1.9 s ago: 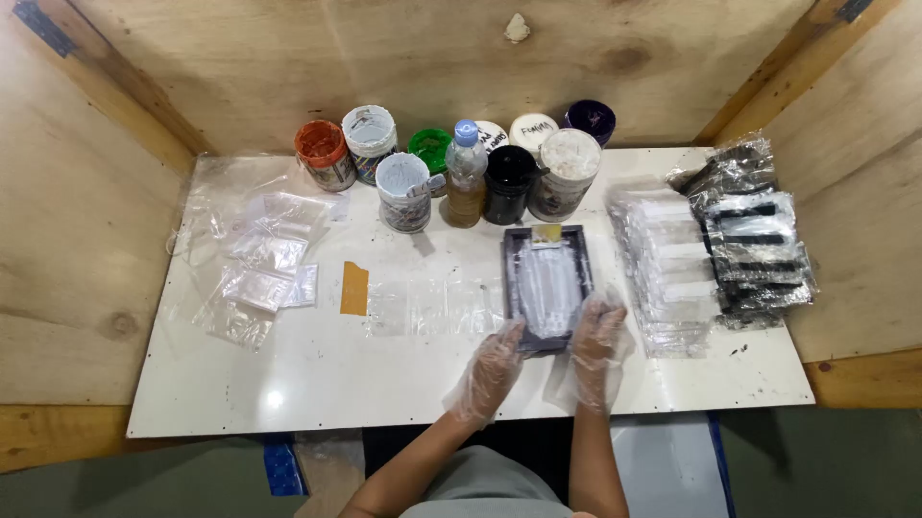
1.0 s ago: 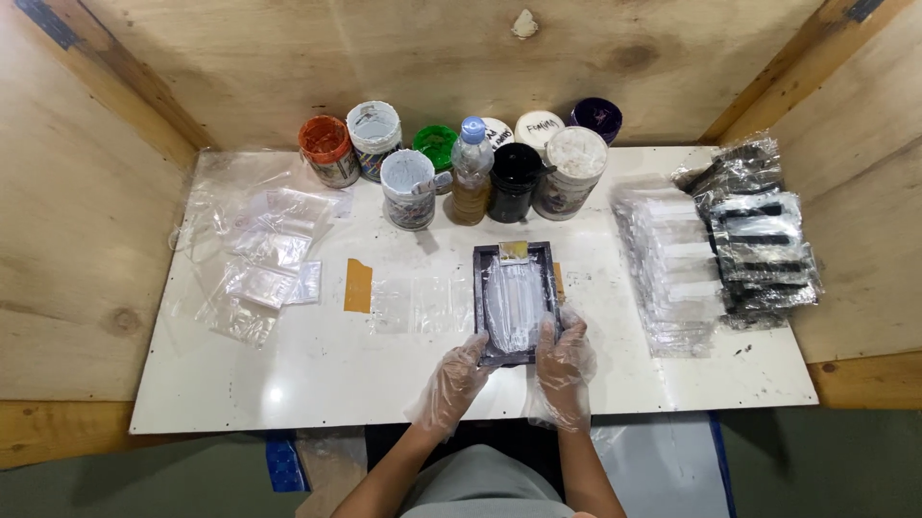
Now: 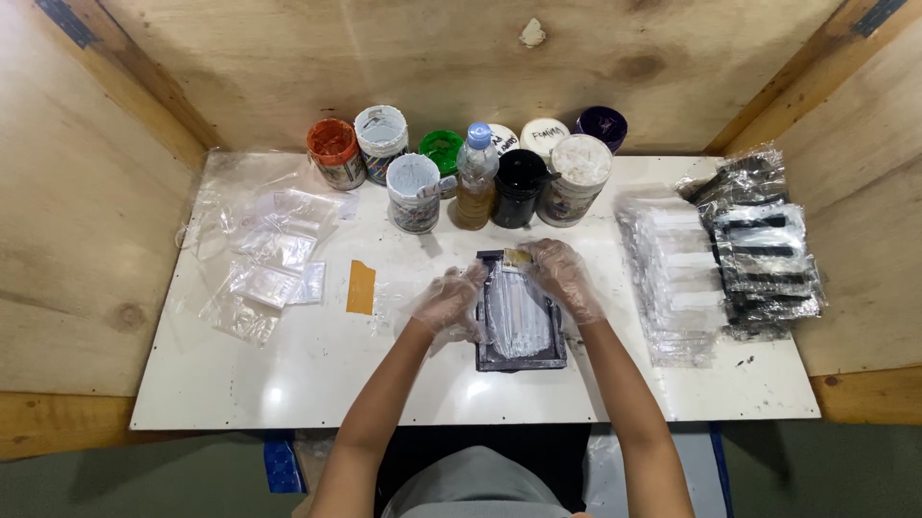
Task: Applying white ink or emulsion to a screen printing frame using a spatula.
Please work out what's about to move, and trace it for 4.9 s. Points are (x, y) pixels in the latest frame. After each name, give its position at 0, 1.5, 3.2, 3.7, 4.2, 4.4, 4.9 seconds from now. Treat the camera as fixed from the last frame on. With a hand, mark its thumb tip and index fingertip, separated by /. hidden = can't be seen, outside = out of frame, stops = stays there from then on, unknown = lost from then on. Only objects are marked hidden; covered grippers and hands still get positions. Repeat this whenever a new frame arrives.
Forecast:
small yellow squeegee spatula: (519, 258) (522, 295) (512, 307) (521, 346) (531, 286) (518, 281) (519, 301)
left hand: (479, 318)/(474, 272) (452, 274)/(471, 263) (426, 273)/(460, 279) (450, 280)/(468, 266) (481, 289)/(486, 275) (481, 287)/(486, 276) (479, 295)/(481, 281)
right hand: (523, 264)/(514, 244) (522, 306)/(530, 313) (513, 296)/(523, 315) (538, 329)/(532, 337) (545, 287)/(532, 272) (538, 275)/(546, 277) (529, 305)/(533, 311)

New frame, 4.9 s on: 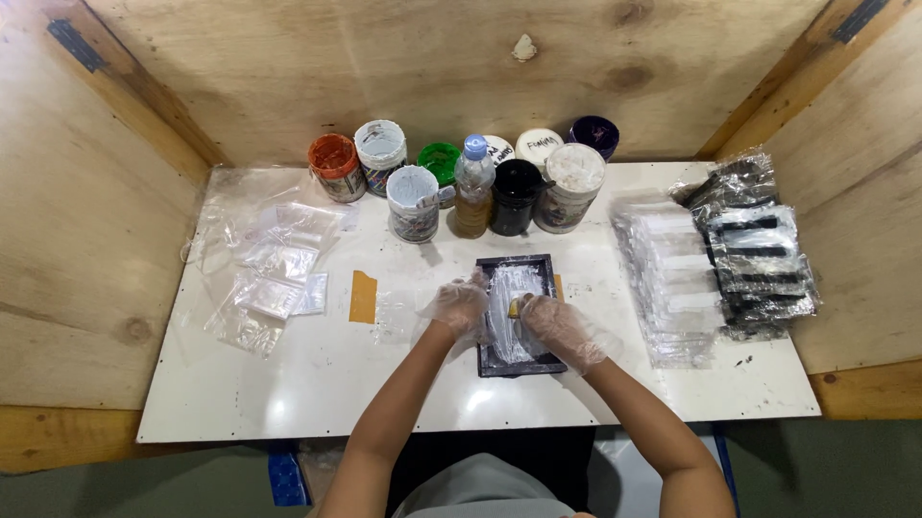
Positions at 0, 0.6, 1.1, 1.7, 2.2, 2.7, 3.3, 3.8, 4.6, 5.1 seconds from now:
small yellow squeegee spatula: (517, 308) (516, 343) (509, 303) (520, 352) (517, 288) (519, 330) (519, 288) (511, 261) stops
right hand: (527, 312)/(531, 317) (530, 336)/(539, 340) (538, 291)/(543, 291) (539, 345)/(539, 351) (534, 286)/(535, 292) (540, 328)/(536, 330) (521, 286)/(517, 291) (517, 257)/(518, 252) (509, 255)/(517, 232) (541, 275)/(548, 253)

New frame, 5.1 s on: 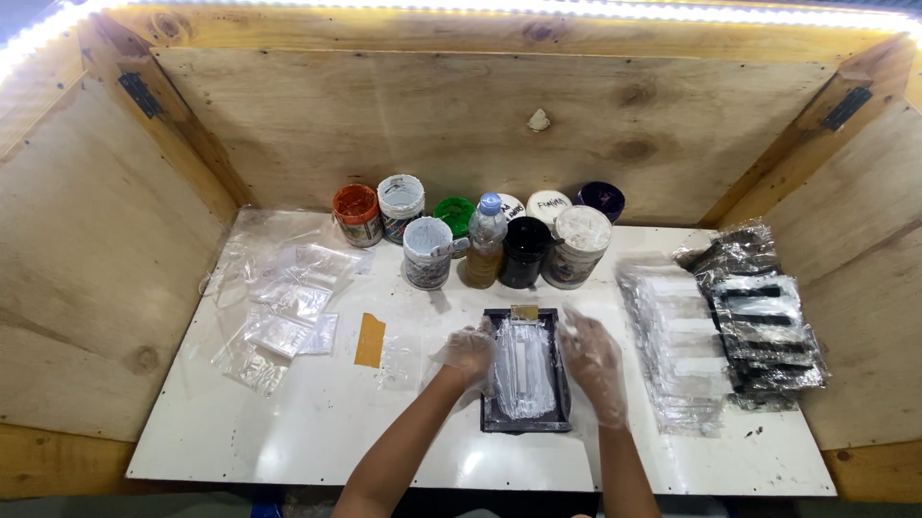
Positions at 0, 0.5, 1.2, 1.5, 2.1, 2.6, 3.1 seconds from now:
dark screen printing frame with white ink: (524, 368) (520, 368) (522, 366) (528, 364) (533, 364) (481, 364) (480, 365)
small yellow squeegee spatula: (524, 312) (524, 312) (524, 312) (531, 308) (540, 305) (484, 308) (483, 311)
left hand: (484, 349)/(484, 342) (505, 386)/(484, 316) (467, 379)/(471, 351) (468, 380)/(473, 352) (469, 377)/(463, 337) (437, 382)/(441, 353) (391, 363)/(413, 350)
right hand: (553, 333)/(560, 312) (549, 370)/(567, 347) (554, 374)/(564, 363) (557, 368)/(571, 361) (569, 369)/(580, 357) (512, 369)/(524, 365) (508, 363)/(526, 352)

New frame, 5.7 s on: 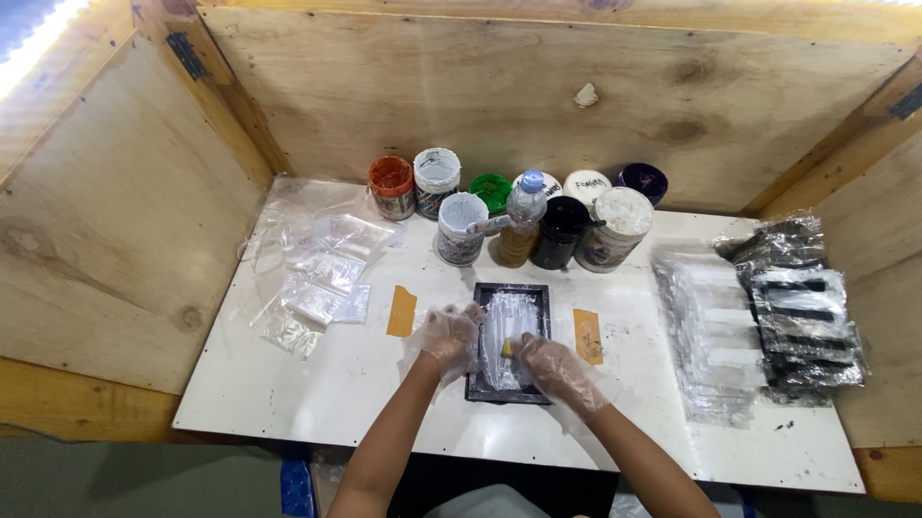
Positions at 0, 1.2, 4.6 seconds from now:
small yellow squeegee spatula: (511, 348) (517, 371) (519, 307)
left hand: (420, 316)/(430, 296) (472, 362)/(462, 327) (478, 350)/(476, 330)
right hand: (525, 351)/(518, 351) (544, 364)/(538, 355) (521, 313)/(520, 308)

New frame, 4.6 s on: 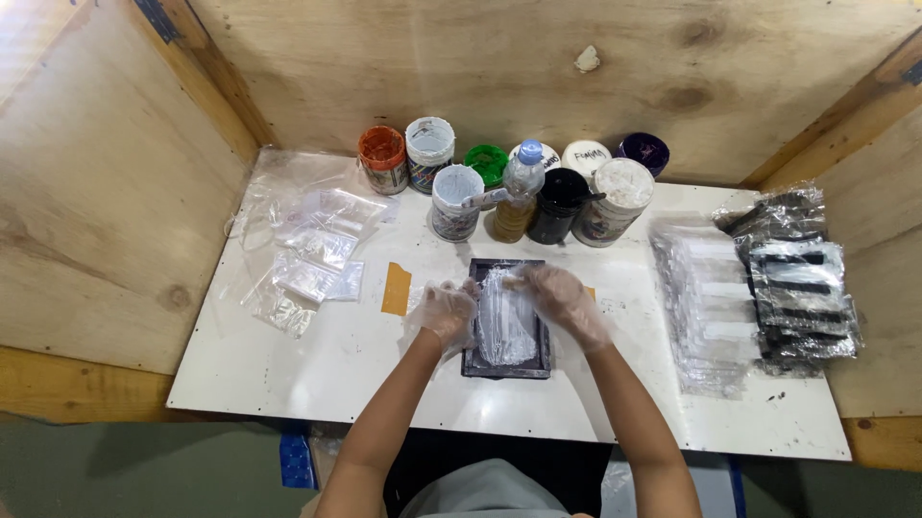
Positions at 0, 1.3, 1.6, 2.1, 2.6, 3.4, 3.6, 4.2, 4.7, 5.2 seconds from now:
dark screen printing frame with white ink: (506, 318) (504, 316) (507, 321) (507, 319) (504, 320) (505, 318) (504, 318) (490, 316) (428, 315) (459, 313)
small yellow squeegee spatula: (513, 282) (510, 263) (512, 266) (512, 266) (512, 266) (512, 266) (512, 266) (495, 258) (429, 256) (468, 259)
left hand: (473, 324)/(471, 304) (454, 303)/(462, 285) (482, 348)/(468, 291) (486, 337)/(468, 317) (474, 338)/(465, 313) (479, 322)/(467, 296) (478, 321)/(464, 301) (460, 314)/(452, 293) (397, 317)/(389, 295) (431, 309)/(423, 289)
right hand: (516, 287)/(514, 283) (527, 261)/(526, 262) (565, 263)/(565, 278) (595, 288)/(600, 284) (564, 290)/(565, 304) (553, 300)/(560, 323) (553, 301)/(560, 323) (552, 303)/(561, 319) (557, 300)/(565, 318) (557, 293)/(567, 319)

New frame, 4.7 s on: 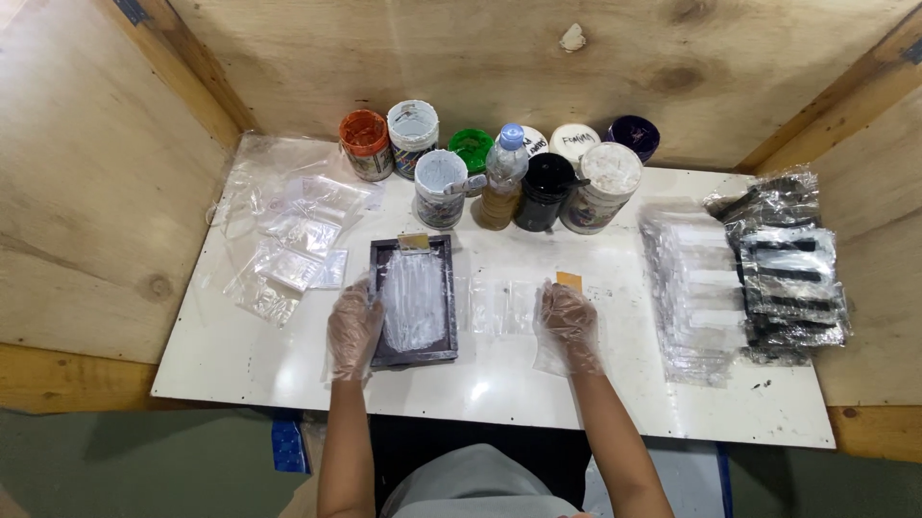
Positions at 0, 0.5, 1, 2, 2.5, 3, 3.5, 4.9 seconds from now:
dark screen printing frame with white ink: (413, 301) (446, 299) stops
small yellow squeegee spatula: (413, 242) (455, 244) (455, 245) (455, 245) (455, 245) (455, 245) (454, 250) (457, 273)
left hand: (382, 303)/(373, 282) (417, 295)/(410, 275) (417, 295)/(411, 275) (420, 313)/(409, 302) (408, 297)/(404, 292) (401, 268)/(402, 281) (405, 276)/(406, 282) (409, 283)/(408, 288)
right hand: (543, 286)/(552, 304) (543, 278)/(553, 305) (542, 278)/(551, 306) (546, 278)/(554, 305) (544, 275)/(552, 297) (486, 256)/(475, 240) (452, 261)/(464, 254) (459, 285)/(464, 275)

